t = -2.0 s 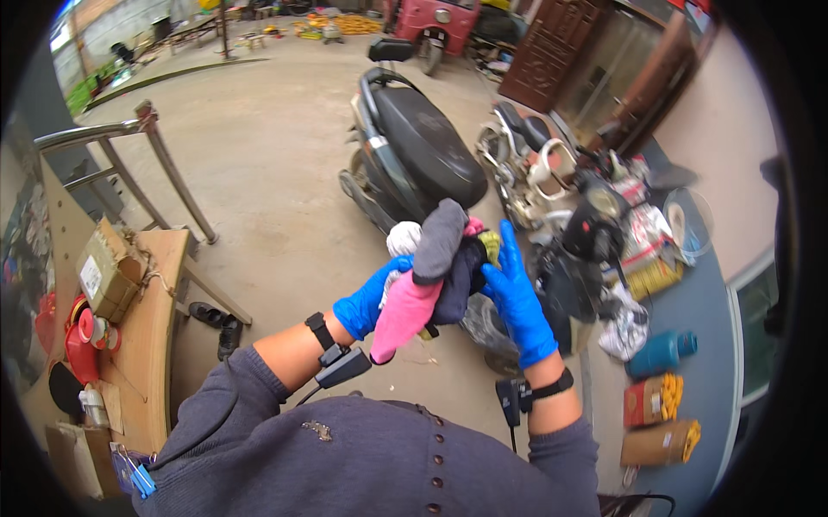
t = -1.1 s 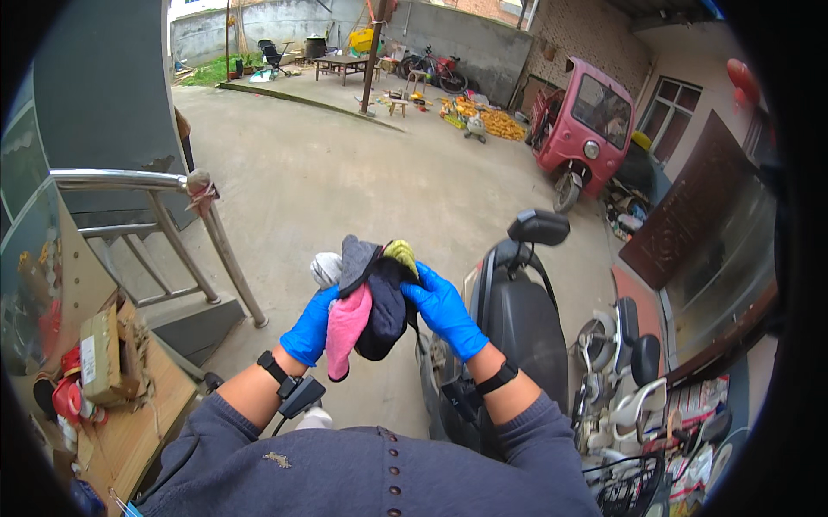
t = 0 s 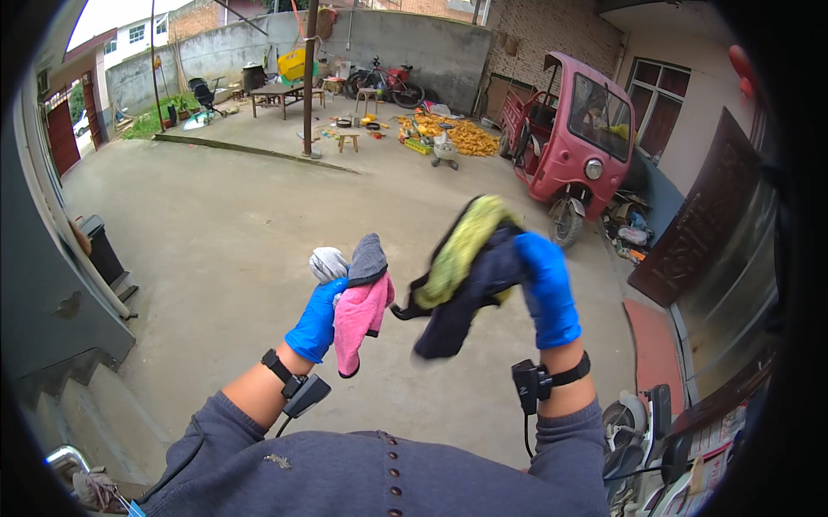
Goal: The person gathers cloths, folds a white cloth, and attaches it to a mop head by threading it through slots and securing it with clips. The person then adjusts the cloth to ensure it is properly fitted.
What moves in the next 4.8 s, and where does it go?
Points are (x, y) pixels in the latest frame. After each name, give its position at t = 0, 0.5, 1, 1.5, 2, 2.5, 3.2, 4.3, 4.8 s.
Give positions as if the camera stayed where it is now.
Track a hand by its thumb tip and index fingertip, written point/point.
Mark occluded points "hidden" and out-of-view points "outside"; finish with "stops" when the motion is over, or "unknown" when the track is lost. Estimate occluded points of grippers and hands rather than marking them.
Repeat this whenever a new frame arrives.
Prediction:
white cloth: (329, 265) (429, 190) (543, 219) (612, 217) (642, 225) (686, 229) (718, 264) (754, 317) (757, 327)
pink and grey cloth: (361, 305) (443, 218) (538, 245) (601, 237) (639, 240) (686, 243) (715, 276) (745, 315) (741, 320)
navy and green cloth: (466, 275) (520, 212) (574, 216) (616, 228) (662, 232) (707, 267) (716, 287) (747, 320) (745, 326)
clear plastic door curtain: (724, 297) (724, 297) (724, 297) (724, 297) (724, 297) (724, 297) (724, 297) (753, 306) (748, 315)
left hand: (349, 280)/(366, 277) (441, 203)/(449, 205) (549, 229)/(551, 233) (617, 215)/(621, 218) (646, 231)/(646, 234) (689, 235)/(691, 238) (719, 268)/(721, 272) (752, 318)/(752, 320) (755, 326)/(756, 327)
right hand: (522, 247)/(509, 248) (560, 181)/(553, 185) (600, 191)/(593, 192) (616, 216)/(617, 219) (678, 227)/(676, 227) (717, 263)/(714, 259) (722, 284)/(723, 286) (750, 318)/(749, 320) (747, 323)/(746, 328)

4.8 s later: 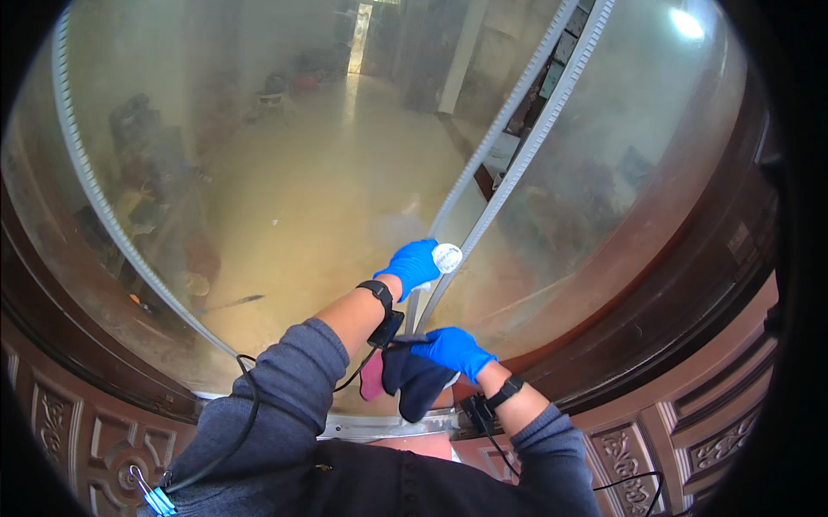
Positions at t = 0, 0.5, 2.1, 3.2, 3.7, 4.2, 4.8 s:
white cloth: (445, 258) (365, 205) (377, 182) (461, 95) (455, 94) (449, 82) (468, 89)
pink and grey cloth: (378, 372) (395, 274) hidden (449, 119) (442, 110) (442, 97) (460, 111)
navy and green cloth: (420, 379) (421, 288) hidden (466, 116) (459, 111) (476, 105) (478, 113)
clear plastic door curtain: (336, 207) (256, 174) hidden hidden hidden hidden hidden
left hand: (438, 266)/(436, 256) (349, 193)/(348, 189) (370, 185)/(368, 186) (460, 100)/(461, 103) (454, 97)/(453, 98) (451, 86)/(451, 88) (466, 94)/(467, 95)
right hand: (414, 351)/(421, 345) (425, 251)/(429, 248) unknown

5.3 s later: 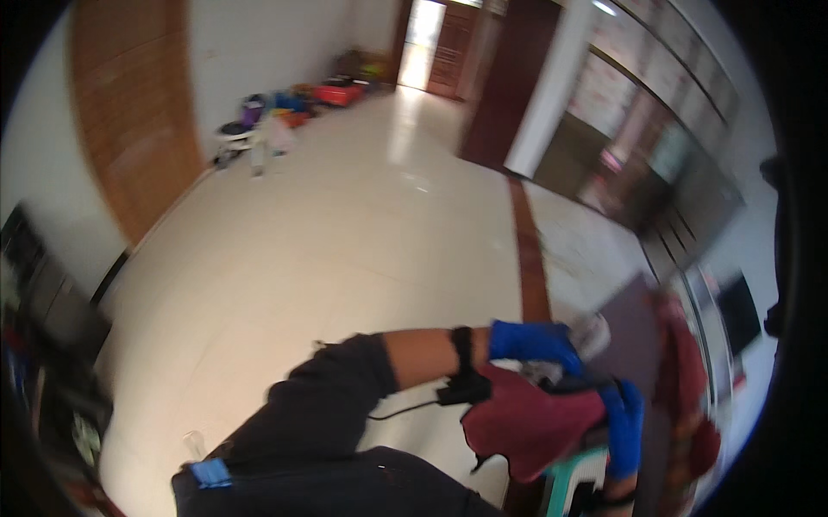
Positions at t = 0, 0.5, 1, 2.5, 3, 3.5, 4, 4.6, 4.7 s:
white cloth: (586, 336) (548, 336) (602, 342) (640, 499) outside hidden hidden hidden hidden
pink and grey cloth: (530, 421) (552, 416) (627, 462) hidden hidden hidden hidden hidden hidden
navy and green cloth: (557, 427) (534, 438) hidden hidden hidden outside stops
left hand: (570, 366)/(557, 373) (599, 385)/(605, 380) (649, 373)/(643, 381) outside unknown
right hand: (604, 390)/(602, 381) (618, 404)/(612, 397) (666, 434)/(655, 433) unknown

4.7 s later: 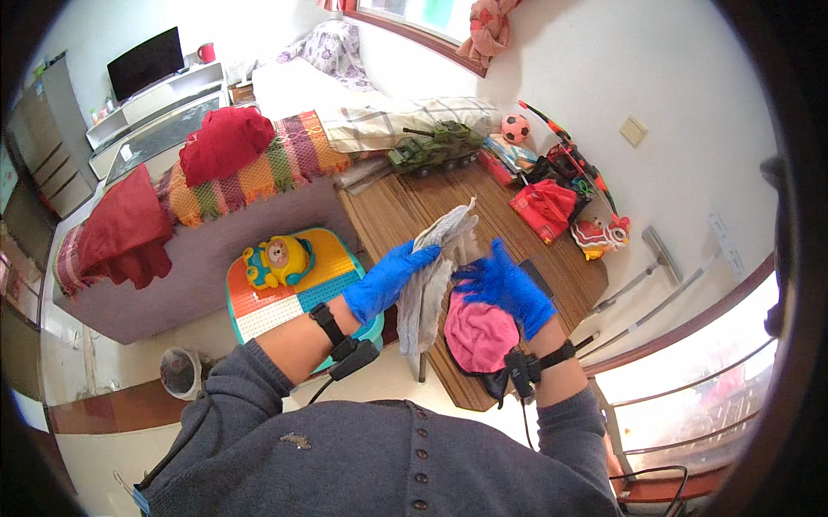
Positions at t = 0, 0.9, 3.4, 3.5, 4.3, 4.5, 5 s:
white cloth: (461, 242) (516, 315) (484, 340) stops
light grey cloth: (423, 292) (478, 264) (424, 227) stops
black smartphone: (536, 277) hidden (539, 279) (537, 280) (533, 244) (533, 242) (536, 218)
left hand: (435, 248)/(446, 249) (468, 247)/(471, 258) (427, 338)/(421, 341) (425, 338)/(419, 341) (442, 357)/(440, 353) (436, 363)/(436, 359) (441, 358)/(439, 356)
right hand: (494, 240)/(461, 261) (545, 285)/(536, 277) (538, 303)/(547, 290) (538, 305)/(549, 289) (531, 268)/(545, 238) (530, 266)/(538, 244) (538, 238)/(541, 225)

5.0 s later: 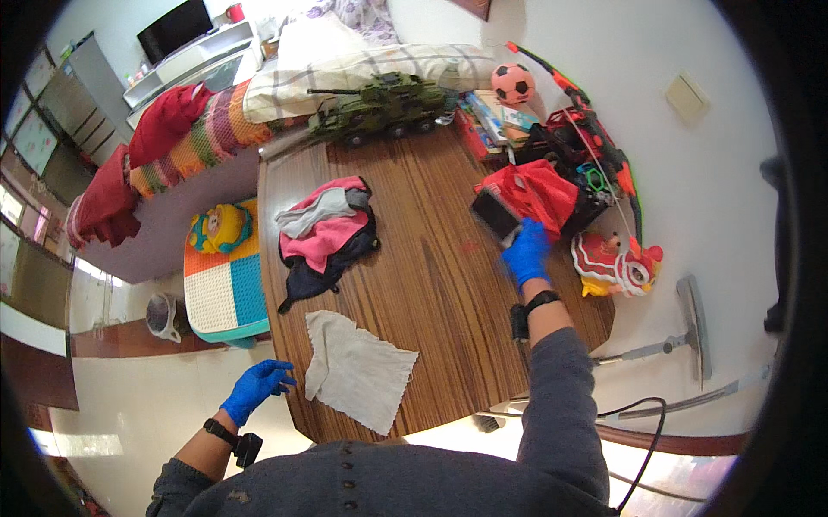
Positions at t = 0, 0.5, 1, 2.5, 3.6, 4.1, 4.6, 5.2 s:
white cloth: (357, 370) (357, 370) (360, 369) (379, 367) stops
black smartphone: (497, 216) (517, 218) (521, 243) (528, 232) (499, 199) (502, 189) (503, 208) (503, 208)
left hand: (281, 372)/(290, 369) (301, 375)/(303, 362) (333, 328)/(319, 318) (321, 349)/(325, 337) (308, 381)/(310, 373) (313, 376)/(316, 367) (319, 358)/(334, 347) (299, 323)/(304, 317)
right hand: (512, 244)/(521, 226) (528, 225)/(535, 215) (412, 352)/(426, 352) (536, 264)/(553, 242) (494, 218)/(508, 190) (500, 203)/(509, 190) (447, 339)/(443, 332) (436, 346)/(442, 333)

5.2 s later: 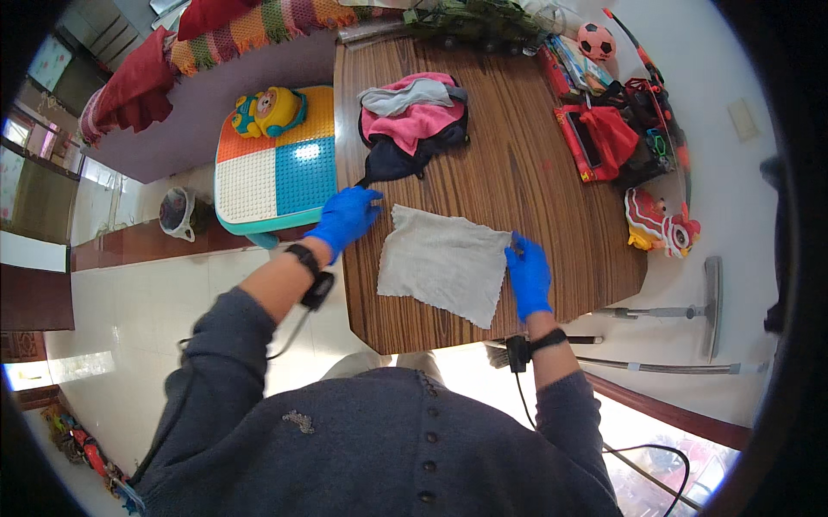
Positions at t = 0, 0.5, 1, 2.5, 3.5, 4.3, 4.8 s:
white cloth: (442, 264) (445, 240) (437, 253) (441, 240) (440, 256) (443, 257) (428, 254)
left hand: (369, 209)/(374, 203) (383, 191)/(394, 172) (383, 309)/(387, 279) (378, 232)/(372, 220) (376, 239)/(383, 235) (396, 254)/(424, 246) (373, 233)/(383, 227)
right hand: (507, 254)/(513, 243) (513, 229)/(517, 221) (476, 313)/(478, 306) (506, 258)/(515, 258) (496, 280)/(498, 273) (483, 254)/(483, 254) (480, 263)/(483, 259)

